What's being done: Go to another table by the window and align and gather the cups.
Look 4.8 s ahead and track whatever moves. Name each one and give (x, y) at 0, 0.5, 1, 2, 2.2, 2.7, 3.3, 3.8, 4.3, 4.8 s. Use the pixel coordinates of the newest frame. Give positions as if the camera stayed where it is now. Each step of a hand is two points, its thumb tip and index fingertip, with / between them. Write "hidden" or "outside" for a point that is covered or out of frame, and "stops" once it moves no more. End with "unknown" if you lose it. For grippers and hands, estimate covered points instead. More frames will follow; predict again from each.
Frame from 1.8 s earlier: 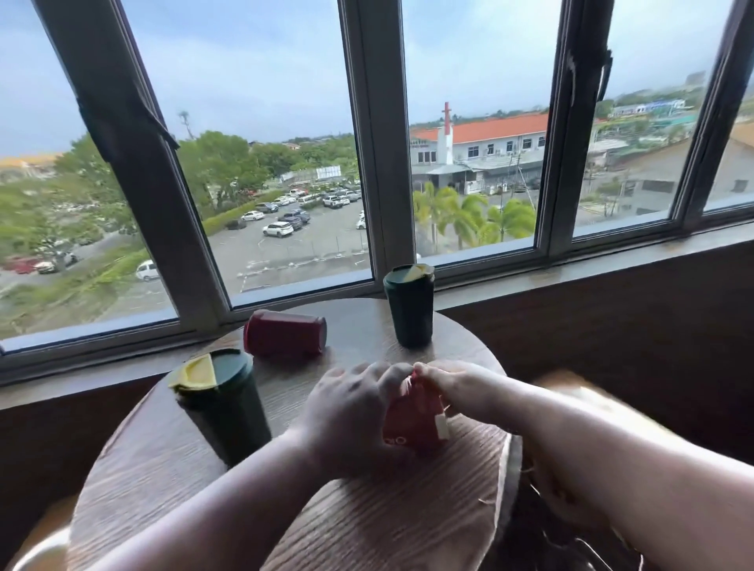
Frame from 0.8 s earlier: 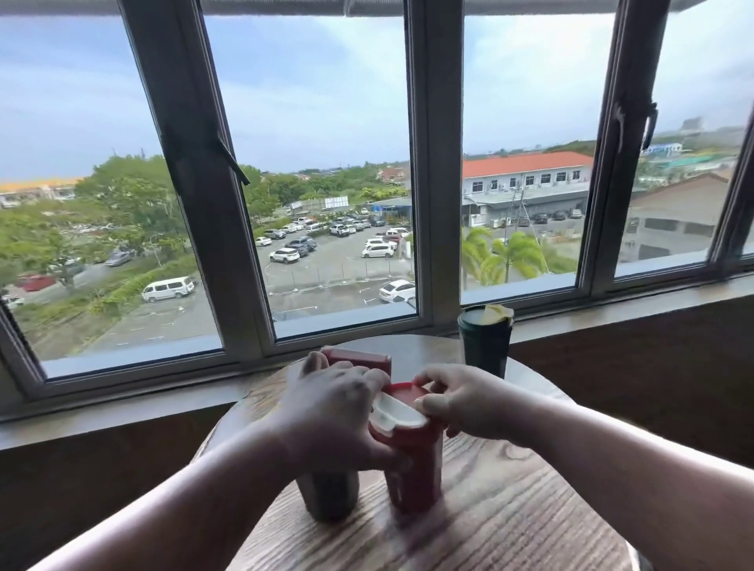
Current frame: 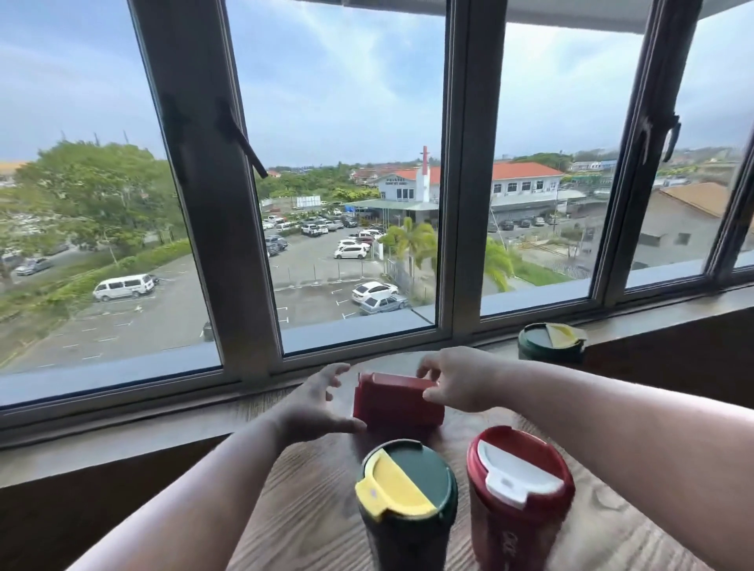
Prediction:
red travel cup with white lid flap: (398, 400) (399, 398) (399, 402) (400, 425) (400, 425) (400, 425) (400, 425) (400, 425) (400, 425) (400, 412)
green travel cup with yellow lid flap: (550, 347) (550, 347) (550, 347) (550, 347) (550, 347) (562, 370) (537, 396) (502, 414) (493, 410) (485, 400)
left hand: (364, 433)/(351, 371) (370, 431)/(365, 377) (402, 407)/(391, 366) (487, 380)/(462, 336) (548, 370)/(518, 331) (577, 369)/(549, 317) (554, 393)/(522, 346) (519, 420)/(483, 358) (490, 396)/(460, 339) (422, 435)/(400, 368)
right hand: (422, 394)/(416, 379) (424, 400)/(413, 382) (420, 400)/(416, 381) (516, 361)/(501, 351) (582, 324)/(570, 319) (578, 321)/(572, 344) (537, 344)/(541, 365) (496, 365)/(501, 389) (493, 391)/(470, 364) (511, 433)/(459, 363)

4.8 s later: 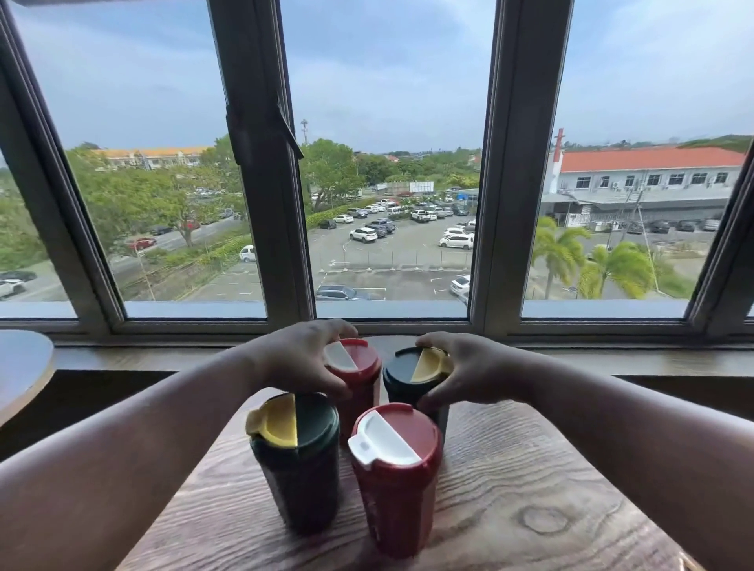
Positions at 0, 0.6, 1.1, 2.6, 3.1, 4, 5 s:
red travel cup with white lid flap: (397, 477) (397, 477) (397, 477) (391, 482) (393, 496) (399, 485) (400, 476)
green travel cup with yellow lid flap: (297, 459) (297, 459) (303, 459) (322, 463) (324, 458) (322, 456) (323, 451)
left hand: (346, 398)/(357, 338) (348, 385)/(352, 329) (309, 492)/(331, 382) (331, 464)/(340, 373) (332, 465)/(337, 373) (335, 476)/(323, 374) (345, 472)/(323, 377)
right hand: (418, 416)/(415, 346) (427, 423)/(411, 351) (396, 403)/(384, 353) (349, 475)/(374, 424) (387, 516)/(354, 441) (410, 517)/(375, 433) (414, 504)/(381, 426)

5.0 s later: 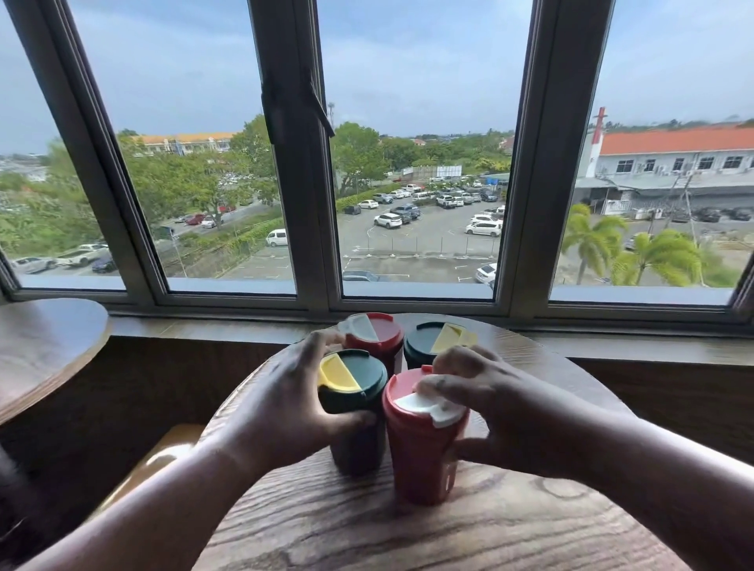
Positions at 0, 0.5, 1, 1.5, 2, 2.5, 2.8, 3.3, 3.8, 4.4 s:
left hand: (374, 425)/(354, 338) (378, 336)/(355, 301) (374, 345)/(381, 306) (358, 350)/(386, 316) (356, 349)/(388, 315) (358, 344)/(389, 314) (354, 339)/(386, 314) (372, 340)/(386, 315) (362, 335)/(388, 316) (364, 332)/(389, 314)
right hand: (438, 456)/(408, 385) (443, 345)/(464, 327) (445, 334)/(443, 342) (448, 326)/(440, 333) (447, 323)/(435, 329) (447, 324)/(435, 326) (451, 323)/(440, 328) (441, 323)/(437, 328) stops

